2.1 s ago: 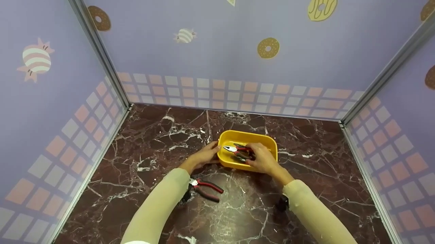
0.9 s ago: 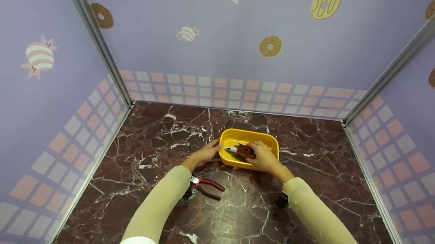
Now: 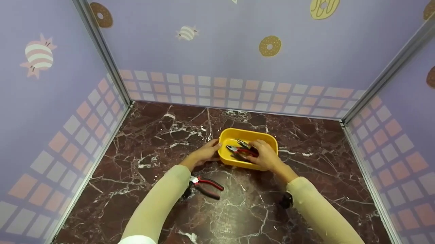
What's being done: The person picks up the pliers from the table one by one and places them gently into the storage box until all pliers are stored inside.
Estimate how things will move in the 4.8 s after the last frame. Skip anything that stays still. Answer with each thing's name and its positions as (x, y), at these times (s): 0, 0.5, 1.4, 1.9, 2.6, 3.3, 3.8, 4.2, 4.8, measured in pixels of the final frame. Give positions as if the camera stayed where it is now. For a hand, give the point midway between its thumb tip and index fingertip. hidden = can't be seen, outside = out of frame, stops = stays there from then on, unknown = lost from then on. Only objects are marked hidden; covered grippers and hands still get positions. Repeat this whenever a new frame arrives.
right hand: (245, 148) (240, 149) (231, 156) (228, 159) (223, 163) (215, 171) (212, 175) (209, 177) (205, 184)

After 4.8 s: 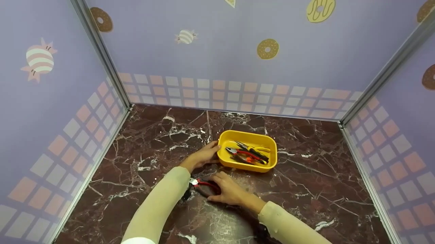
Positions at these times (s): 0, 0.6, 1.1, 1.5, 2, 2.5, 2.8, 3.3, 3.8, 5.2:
red and black pliers: (204, 186) (204, 187) (204, 186) (206, 185) (214, 181) (218, 177) (220, 176) (223, 175) (227, 169) (236, 152)
right hand: (205, 186) (206, 185) (205, 184) (211, 182) (219, 177) (222, 174) (225, 172) (227, 170) (232, 165) (241, 151)

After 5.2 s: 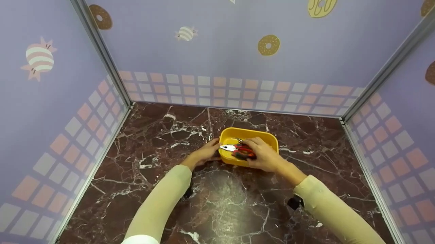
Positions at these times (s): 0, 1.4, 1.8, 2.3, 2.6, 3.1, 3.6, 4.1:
red and black pliers: (237, 150) (249, 142) (250, 142) (249, 144) stops
right hand: (242, 148) (252, 140) (252, 140) (251, 143) stops

